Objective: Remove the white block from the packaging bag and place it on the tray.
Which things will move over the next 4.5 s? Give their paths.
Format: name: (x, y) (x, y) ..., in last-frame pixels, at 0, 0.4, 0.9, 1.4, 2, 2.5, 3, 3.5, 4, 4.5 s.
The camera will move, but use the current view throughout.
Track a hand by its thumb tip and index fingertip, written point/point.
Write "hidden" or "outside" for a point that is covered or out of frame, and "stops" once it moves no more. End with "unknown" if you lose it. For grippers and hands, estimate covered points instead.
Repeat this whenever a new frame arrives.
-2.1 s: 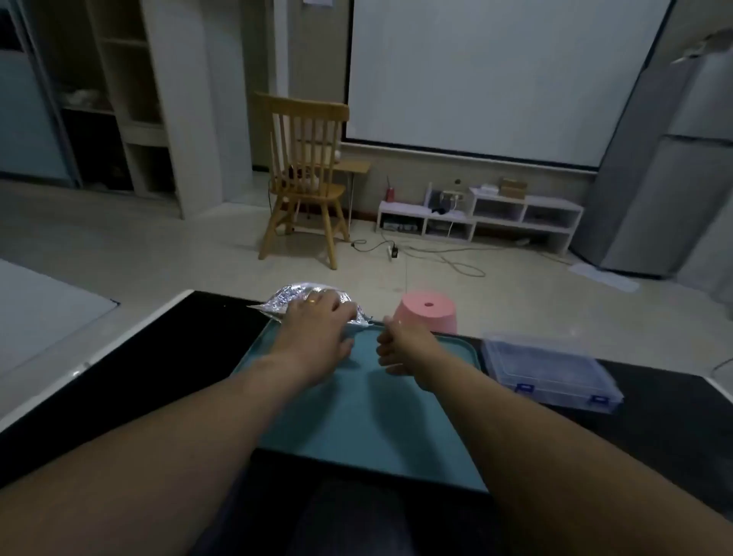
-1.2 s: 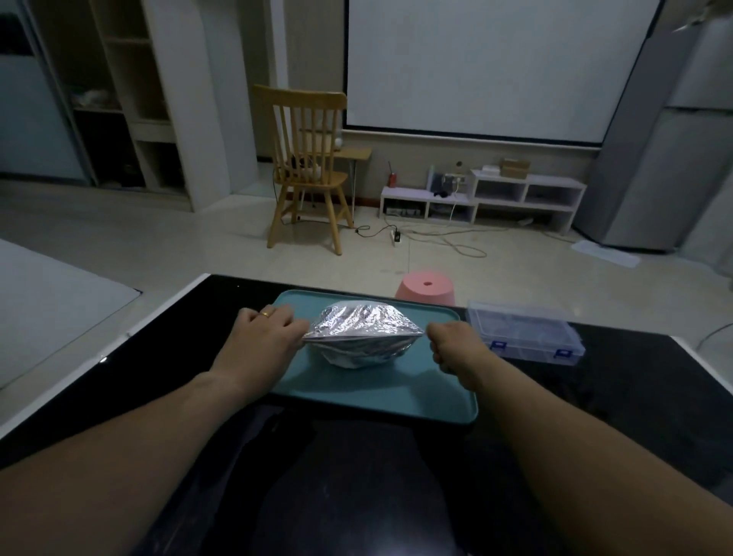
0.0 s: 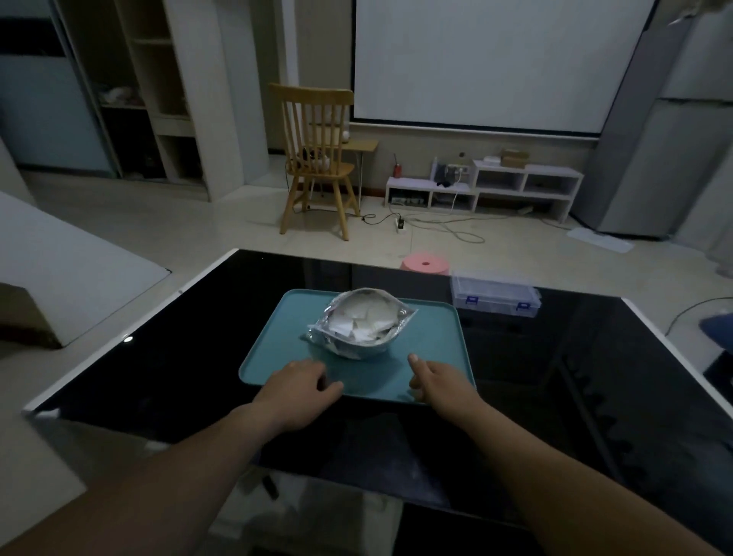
silver foil packaging bag: (361, 323) (364, 362) (363, 352) (360, 349) (346, 334) (340, 334) (358, 325) (331, 334) (332, 346) (353, 348)
teal tray: (359, 346) (368, 375) stops
pile of white blocks: (362, 328) (371, 368) hidden hidden (391, 325) (407, 336) (395, 364) (382, 356) (399, 352) (410, 361)
left hand: (341, 383)/(316, 392) (285, 351)/(282, 357) (339, 327)/(337, 356) (334, 318)/(330, 337) (314, 308)/(309, 327) (305, 296)/(299, 315) (338, 288)/(329, 299) (292, 305)/(289, 311) (308, 319)/(318, 331) (340, 320)/(342, 342)
right hand: (411, 354)/(411, 386) (413, 376)/(419, 398) (365, 366)/(375, 324) (363, 368)/(359, 363) (378, 349)/(380, 329) (403, 350)/(413, 324) (385, 369)/(392, 344) (375, 347)/(374, 335) (342, 364)/(355, 324) (360, 337)/(358, 336)

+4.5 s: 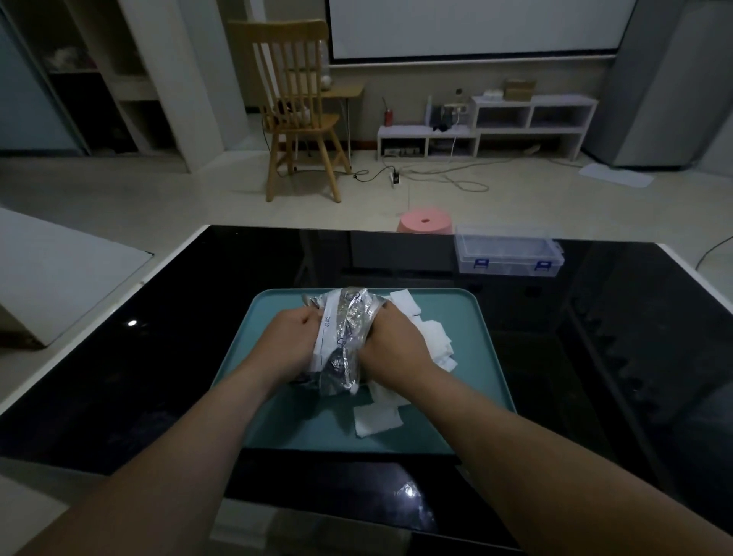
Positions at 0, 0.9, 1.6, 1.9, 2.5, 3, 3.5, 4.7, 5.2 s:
silver foil packaging bag: (340, 338) (323, 292) (318, 310) (322, 318) (302, 328) (312, 337) (298, 332) (292, 332) (270, 324)
pile of white blocks: (410, 350) (395, 366) (405, 369) (407, 366) (402, 363) (396, 363) (391, 368) (394, 376) (404, 375)
left hand: (321, 307)/(327, 333) (300, 252)/(306, 252) (270, 268)/(278, 274) (286, 280)/(295, 287) (258, 297)/(267, 302) (284, 272)/(279, 257) (312, 327)/(301, 302) (297, 294)/(284, 276) (356, 296)/(369, 293)
right hand: (346, 328)/(346, 323) (377, 327)/(388, 301) (331, 358)/(359, 295) (331, 342)/(344, 320) (356, 370)/(355, 357) (388, 360)/(374, 329) (360, 323)/(359, 330) (340, 350)/(350, 304) (428, 318)/(414, 296)

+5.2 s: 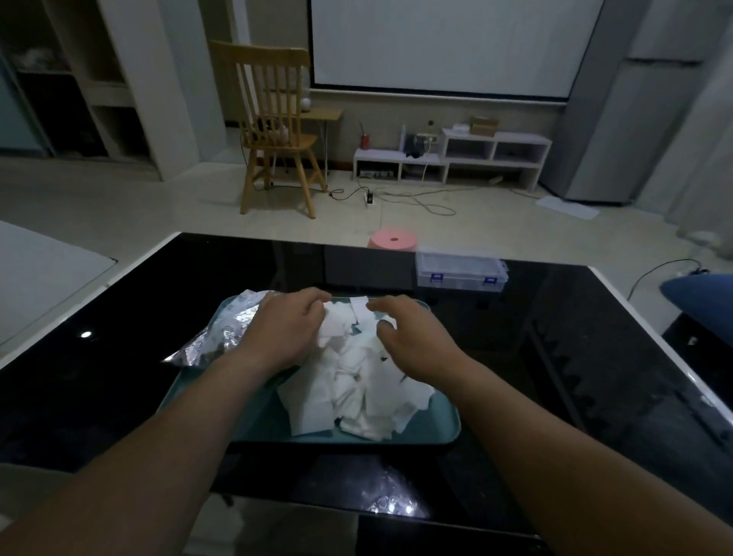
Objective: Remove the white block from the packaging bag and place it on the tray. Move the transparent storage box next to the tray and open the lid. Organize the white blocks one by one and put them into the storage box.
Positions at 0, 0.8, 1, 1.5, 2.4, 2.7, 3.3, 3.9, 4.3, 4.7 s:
transparent storage box: (460, 272) (460, 272) (457, 270) (480, 283) (501, 359) (502, 357) (504, 355) (505, 348) stops
pile of white blocks: (357, 373) (358, 358) stops
left hand: (316, 300)/(329, 298) (416, 245)/(417, 254) (433, 241)/(425, 242) (450, 277)/(445, 287) (489, 398)/(463, 357) (491, 385)/(452, 370) (500, 271)/(454, 281) (456, 361)/(457, 340) (350, 401)/(337, 350) (341, 434)/(327, 363)
right hand: (380, 321)/(369, 301) (473, 280)/(462, 281) (491, 263)/(485, 261) (521, 274)/(514, 283) (565, 405)/(555, 360) (542, 398)/(572, 355) (539, 397)/(570, 351) (462, 369)/(476, 335) (374, 439)/(382, 341) (352, 447)/(373, 364)

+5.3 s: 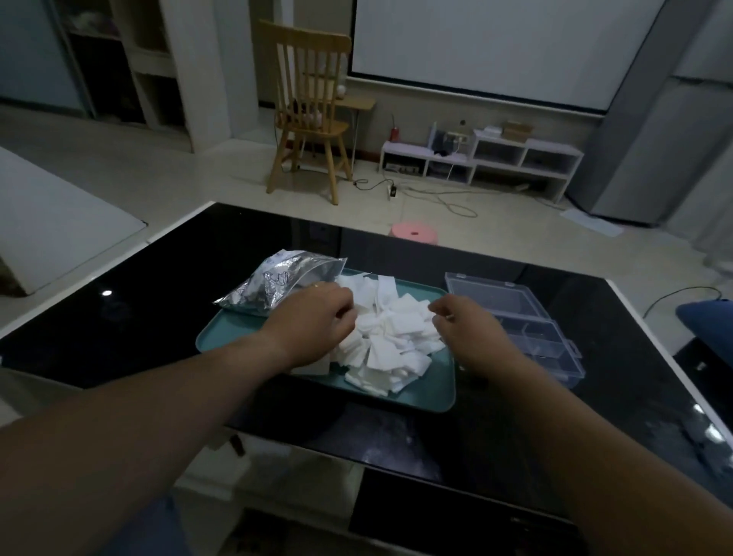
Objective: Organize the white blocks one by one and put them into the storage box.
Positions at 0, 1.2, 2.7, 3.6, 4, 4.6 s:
small stack of white blocks: hidden (394, 327) hidden (342, 283) (343, 291) (359, 289)
left hand: (355, 311)/(342, 319) (385, 321)/(385, 319) (366, 281)/(368, 283) (352, 258)/(356, 259) (361, 290)/(363, 293) (377, 272)/(381, 281)
right hand: (434, 315)/(430, 307) (411, 330)/(413, 344) (389, 336)/(382, 319) (420, 266)/(417, 271) (382, 333)/(386, 331) (410, 281)/(406, 305)

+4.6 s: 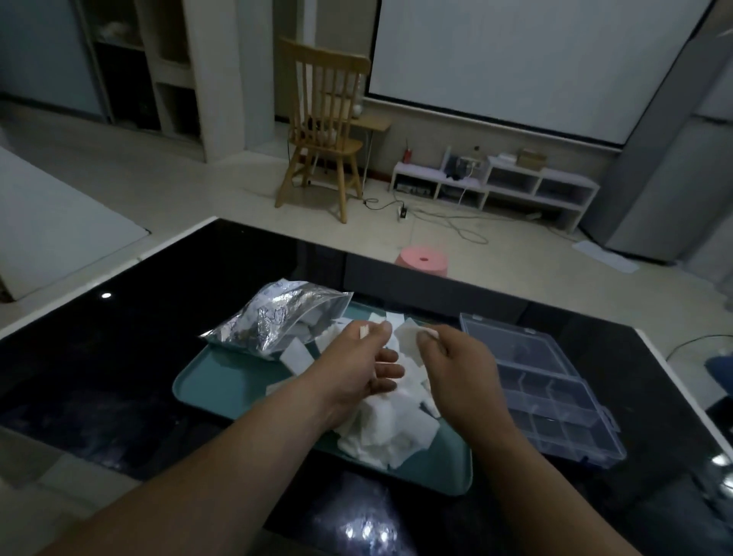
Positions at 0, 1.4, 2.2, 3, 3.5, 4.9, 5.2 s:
small stack of white blocks: (366, 338) (406, 369) (356, 344) (403, 375) (410, 365) (408, 368) (416, 378)
left hand: (389, 320)/(392, 329) (417, 320)/(440, 344) (373, 322)/(374, 322) (422, 345)/(436, 359) (419, 328)/(443, 349) (413, 325)/(439, 351) (421, 328)/(450, 354)
right hand: (427, 333)/(421, 361) (389, 384)/(411, 364) (412, 373)/(414, 390) (391, 402)/(414, 362) (397, 377)/(422, 364) (397, 393)/(422, 368) (394, 406)/(420, 368)

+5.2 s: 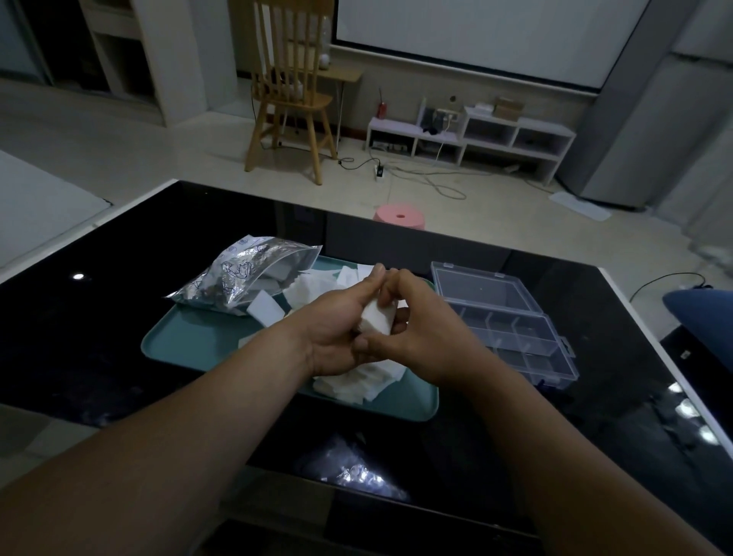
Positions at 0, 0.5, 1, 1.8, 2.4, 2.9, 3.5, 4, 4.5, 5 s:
small stack of white blocks: (377, 315) (391, 313) (437, 308) (465, 309) (465, 322) (456, 317) stops
white rectangular block: hidden hidden (321, 291) (321, 291) (321, 291) (326, 287) (355, 283) (385, 300) (348, 304) (352, 311)
left hand: (382, 269)/(412, 292) (391, 267)/(421, 293) (434, 294)/(451, 296) (454, 316)/(461, 299) (458, 312)/(458, 303) (309, 289)/(321, 266) (331, 286)/(343, 282) (388, 313)/(382, 295) (353, 279)/(371, 282) (352, 299)/(378, 303)
right hand: (357, 343)/(382, 306) (377, 336)/(402, 306) (439, 300)/(448, 313) (470, 317)/(473, 314) (469, 301)/(468, 310) (383, 286)/(380, 287) (382, 287)/(378, 279) (386, 301)/(384, 300) (356, 300)/(361, 300) (363, 296)/(361, 295)

